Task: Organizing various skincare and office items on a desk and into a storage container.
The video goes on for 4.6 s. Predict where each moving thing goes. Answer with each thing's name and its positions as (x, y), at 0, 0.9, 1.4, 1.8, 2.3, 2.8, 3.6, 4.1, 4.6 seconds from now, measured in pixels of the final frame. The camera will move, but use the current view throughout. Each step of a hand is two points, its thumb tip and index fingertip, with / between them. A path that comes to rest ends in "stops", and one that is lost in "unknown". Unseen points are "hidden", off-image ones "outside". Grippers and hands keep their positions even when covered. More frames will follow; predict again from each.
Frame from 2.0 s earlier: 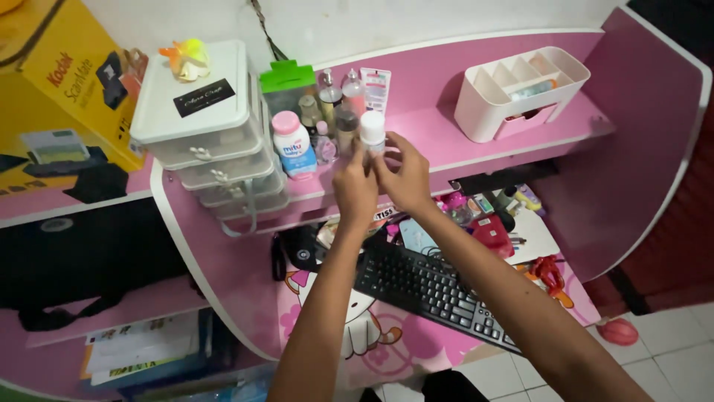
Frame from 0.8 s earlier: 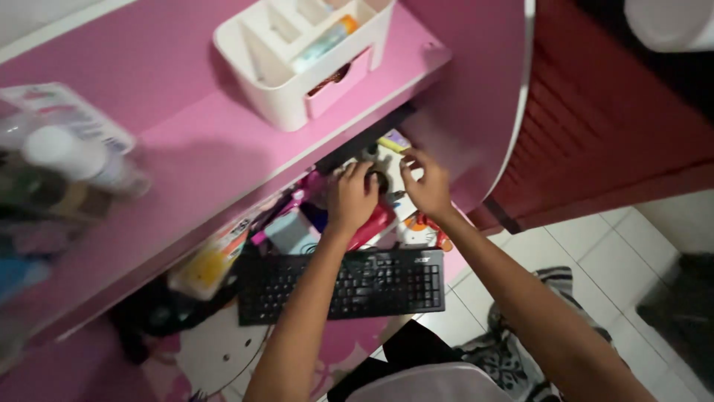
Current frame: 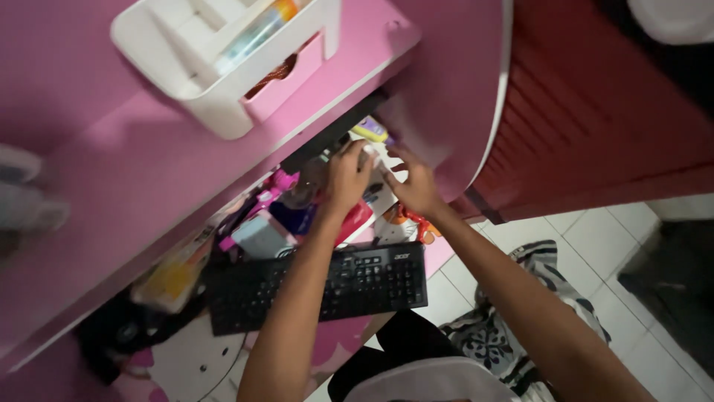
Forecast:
small amber spray bottle with white cap: (375, 160) (100, 276) outside outside stops
small bottle with black cap: (269, 256) (269, 256) (269, 256) (269, 256) (318, 180) (345, 138) (353, 162) (225, 204) (51, 169)
left hand: (373, 154)/(369, 141) (48, 339)/(8, 318) outside outside (275, 222)/(273, 210) (353, 150)/(334, 124) (366, 168)/(355, 148) (164, 245)/(142, 225) outside
right hand: (384, 172)/(389, 146) (102, 303)/(89, 268) outside outside (328, 189)/(334, 177) (381, 171)/(380, 147) (361, 176)/(362, 147) (222, 233)/(224, 198) (24, 229)/(14, 186)

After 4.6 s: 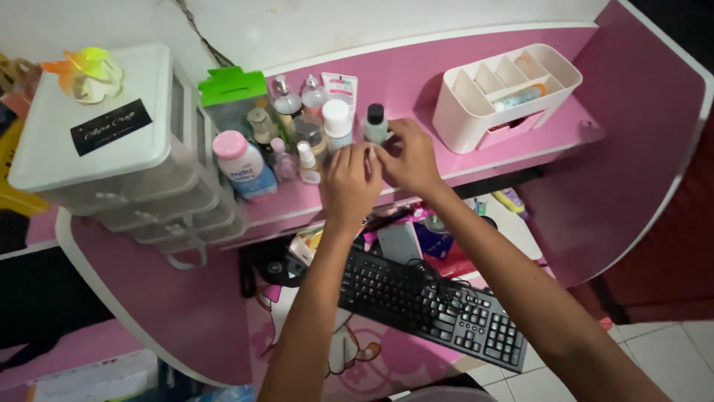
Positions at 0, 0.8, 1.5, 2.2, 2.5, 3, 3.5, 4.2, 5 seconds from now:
small bottle with black cap: (375, 125) (370, 102) stops
black keyboard: (422, 306) (422, 306) (422, 306) (422, 306) (408, 313) (362, 333) (364, 336) (379, 345) (379, 345)
red toy figure: (537, 270) (537, 270) (537, 270) (537, 270) (537, 270) (537, 270) (537, 270) (537, 262) (597, 272)
left hand: (372, 152)/(369, 149) (374, 159)/(368, 161) (441, 250)/(429, 222) (445, 347)/(459, 282) (437, 363)/(441, 293) (389, 382)/(376, 308) (416, 327)/(391, 298) (509, 303)/(501, 286) (591, 280)/(592, 273)
right hand: (373, 146)/(382, 123) (365, 136)/(379, 112) (474, 241)/(484, 222) (464, 311)/(475, 287) (440, 321)/(448, 292) (385, 334)/(394, 302) (442, 321)/(444, 301) (532, 277)/(549, 249) (592, 277)/(602, 256)

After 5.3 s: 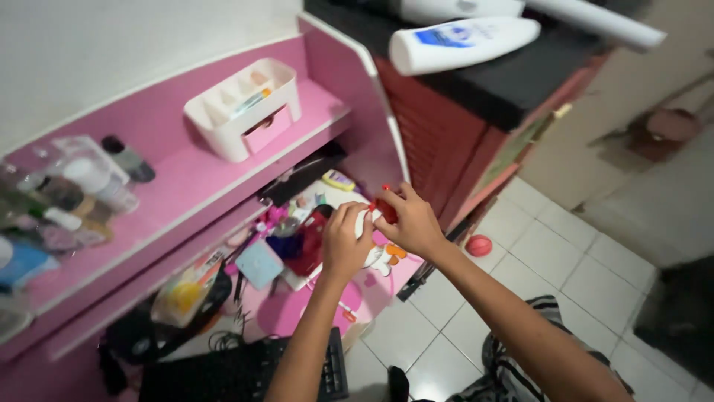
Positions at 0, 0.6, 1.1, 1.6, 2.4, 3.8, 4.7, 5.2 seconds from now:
red toy figure: (383, 209) (477, 113) (540, 73) (568, 65) (479, 92) hidden hidden hidden
light blue square case: (259, 264) (259, 264) (259, 264) (259, 264) (259, 264) (259, 264) (232, 285) (209, 306)
red pouch: (308, 246) (308, 246) (308, 246) (308, 246) (308, 246) (307, 244) (289, 259) (293, 251)
left hand: (369, 216)/(367, 206) (491, 120)/(477, 83) (555, 65)/(541, 43) (576, 64)/(557, 53) (285, 224)/(271, 207) (294, 278)/(295, 283) (238, 288)/(194, 288) (214, 315)/(164, 306)
right hand: (377, 218)/(378, 194) (484, 128)/(491, 84) (547, 86)/(548, 51) (581, 72)/(588, 25) (308, 224)/(296, 201) (316, 236)/(331, 235) (298, 262)/(310, 250) (270, 274)/(284, 238)

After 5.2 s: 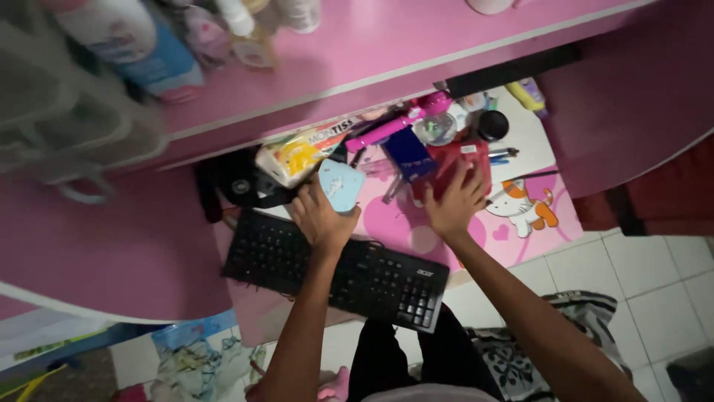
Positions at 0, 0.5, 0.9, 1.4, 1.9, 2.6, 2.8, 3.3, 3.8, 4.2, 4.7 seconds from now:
light blue square case: (340, 184) (329, 203) stops
red pouch: (455, 173) (450, 186) (477, 183) stops
white compartment organizer: outside outside outside outside outside outside outside (623, 54) (541, 217) (532, 231) (527, 224)
left hand: (356, 205)/(314, 171) (339, 202)/(313, 181) (482, 157)/(478, 148) (590, 28)/outside outside outside outside (635, 121)/(596, 10) (537, 260)/(523, 204) (535, 270)/(513, 220) (513, 252)/(492, 210)
right hand: (425, 188)/(466, 158) (429, 186)/(456, 156) (544, 155)/(567, 126) (664, 40)/(704, 6) outside outside outside outside (618, 235)/(606, 216) (603, 238)/(589, 221) (600, 236)/(582, 231)

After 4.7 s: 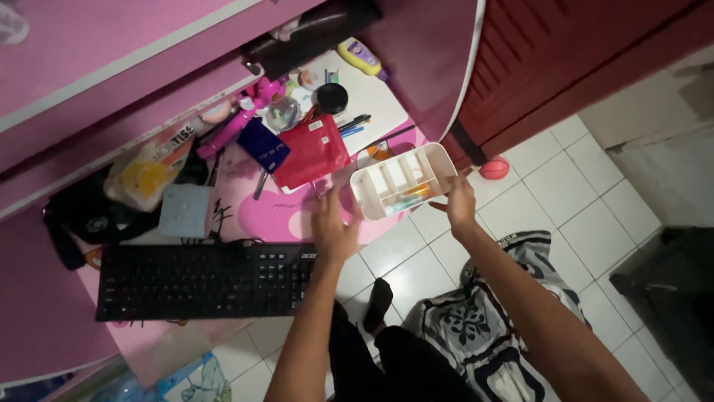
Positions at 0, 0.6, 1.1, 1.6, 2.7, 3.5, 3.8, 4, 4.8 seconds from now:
red pouch: (310, 152) (310, 152) (310, 152) (310, 152) (310, 152) (310, 152) (310, 152) (310, 152) (298, 187)
white compartment organizer: (404, 182) (396, 182) (405, 186) (405, 186) (408, 198) (389, 205) stops
white and pink pen: (332, 214) (332, 204) (324, 212) (427, 193) (476, 202) hidden hidden hidden hidden
blue pen: (351, 132) (351, 132) (351, 132) (351, 132) (351, 132) (351, 132) (358, 128) (361, 126) (386, 130)
dark blue card packet: (263, 145) (263, 145) (263, 145) (263, 145) (263, 145) (263, 145) (263, 145) (263, 145) (256, 171)
left hand: (372, 216)/(337, 181) (340, 213)/(328, 218) (324, 199)/(318, 205) (401, 172)/(403, 176) (426, 232)/(401, 176) (369, 156)/(366, 141) (351, 141)/(351, 136) (348, 153)/(350, 138) (376, 138)/(377, 127)
right hand: (455, 176)/(444, 176) (439, 168)/(450, 157) (471, 168)/(478, 160) (429, 214)/(431, 185) (459, 199)/(455, 186) (405, 158)/(405, 153) (396, 153)/(398, 142) (393, 152)/(396, 141) (385, 142)/(390, 120)

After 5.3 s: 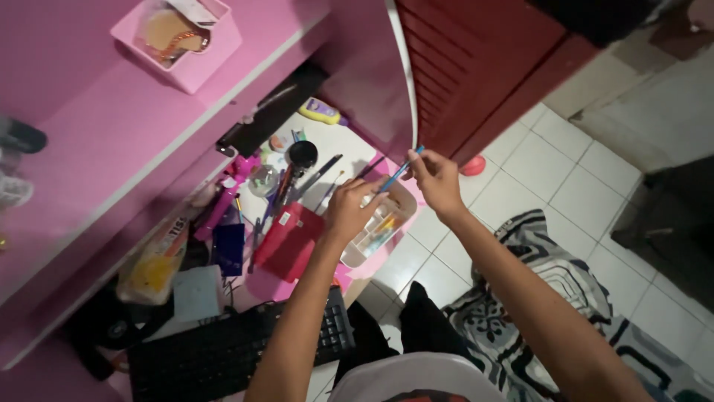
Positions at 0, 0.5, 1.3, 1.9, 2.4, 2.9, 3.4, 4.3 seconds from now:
white compartment organizer: (376, 226) (376, 226) (369, 204) (374, 205) (366, 174) (353, 143) (247, 87) outside
blue pen: (400, 171) (386, 176) (408, 189) (395, 193) (399, 164) (400, 141) (327, 70) outside
left hand: (380, 196)/(384, 181) (397, 181)/(404, 183) (396, 220)/(349, 181) (395, 224)/(349, 185) (372, 213)/(336, 151) (346, 200)/(314, 106) (216, 168)/(77, 63) (146, 27)/outside
right hand: (411, 154)/(405, 163) (416, 200)/(411, 179) (428, 199)/(427, 193) (403, 208)/(399, 200) (399, 191)/(401, 156) (385, 170)/(380, 128) (317, 111)/(311, 45) outside

